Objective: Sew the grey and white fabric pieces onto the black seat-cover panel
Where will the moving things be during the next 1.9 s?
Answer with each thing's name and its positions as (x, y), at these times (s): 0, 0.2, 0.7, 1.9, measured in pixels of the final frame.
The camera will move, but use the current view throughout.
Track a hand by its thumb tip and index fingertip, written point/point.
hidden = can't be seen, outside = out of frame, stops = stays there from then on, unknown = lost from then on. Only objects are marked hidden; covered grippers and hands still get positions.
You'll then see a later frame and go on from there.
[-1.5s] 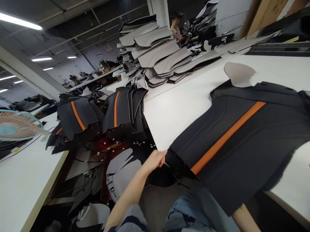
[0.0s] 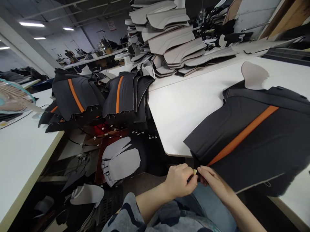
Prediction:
narrow yellow tape strip: (195, 172) (192, 168) (188, 169) hidden
left hand: (195, 176)/(192, 181) (191, 169)/(188, 178) (177, 160)/(175, 168) (199, 167)/(194, 177)

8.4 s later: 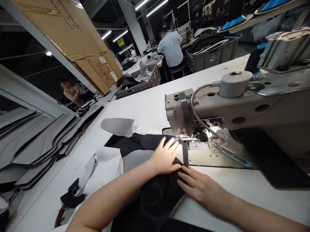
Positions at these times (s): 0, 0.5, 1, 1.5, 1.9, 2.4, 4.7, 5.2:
black seat-cover panel with orange stripe and grey and white flaps: (140, 177) (142, 175) (143, 176) (143, 177) (142, 180) (145, 177) (139, 190) (134, 189)
left hand: (180, 166)/(182, 148) (183, 163)/(186, 147) (184, 162)/(186, 147) (186, 160)/(188, 146) (182, 164)/(188, 151) (188, 153)/(189, 149) (151, 193)/(158, 168) (158, 172)/(161, 157)
right hand: (187, 184)/(179, 182) (186, 187)/(179, 182) (188, 185)/(181, 181) (189, 181)/(184, 181) (190, 184)/(183, 181) (198, 179)/(186, 177) unknown

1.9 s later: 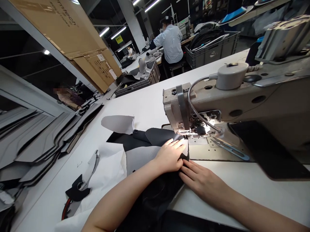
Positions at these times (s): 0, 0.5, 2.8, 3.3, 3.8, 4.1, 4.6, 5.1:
black seat-cover panel with orange stripe and grey and white flaps: (141, 174) (144, 171) (138, 184) (134, 183) (133, 196) (143, 184) (147, 179) (145, 169)
left hand: (180, 159)/(186, 146) (187, 148)/(187, 144) (150, 187)/(157, 163) (157, 166)/(160, 152) (171, 192)/(180, 168) (160, 189)/(172, 163) (181, 196)/(187, 169) (184, 171)/(188, 159)
right hand: (188, 177)/(181, 175) (196, 173)/(185, 171) unknown

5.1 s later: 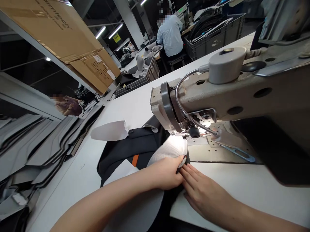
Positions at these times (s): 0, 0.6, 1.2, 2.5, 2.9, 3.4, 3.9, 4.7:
black seat-cover panel with orange stripe and grey and white flaps: (140, 174) (141, 166) stops
left hand: (181, 176)/(187, 162) (181, 158)/(185, 146) (159, 144)/(160, 141) (176, 162)/(185, 149) (178, 166)/(184, 154) (179, 164)/(184, 143) (180, 155)/(184, 140) (179, 155)/(185, 141)
right hand: (182, 192)/(178, 176) (185, 178)/(179, 164) (169, 165)/(163, 154) (183, 183)/(174, 172) (185, 183)/(176, 173) (185, 183)/(175, 174) (183, 179)/(174, 168) (183, 178)/(173, 167)

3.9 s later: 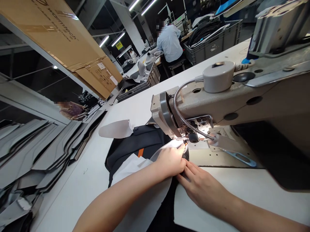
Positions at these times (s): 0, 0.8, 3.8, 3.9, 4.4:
black seat-cover panel with orange stripe and grey and white flaps: (143, 171) (143, 171) (147, 167) (146, 167) (144, 185)
left hand: (181, 159)/(185, 144) (180, 159)/(186, 144) (154, 142)/(157, 142) (156, 142)/(159, 143) (143, 146)/(146, 146)

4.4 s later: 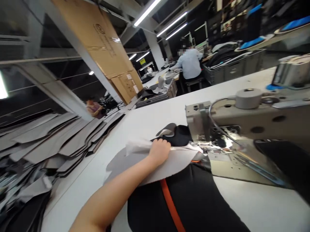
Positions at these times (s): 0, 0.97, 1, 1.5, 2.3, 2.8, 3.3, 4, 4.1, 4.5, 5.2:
black seat-cover panel with orange stripe and grey and white flaps: (165, 180) (172, 179) (172, 180) (176, 181) (176, 174) (179, 180) (180, 183) (181, 179) (181, 179) (183, 180) (187, 181)
left hand: (167, 146)/(168, 146) (201, 166)/(201, 167) (201, 167)/(201, 167) unknown

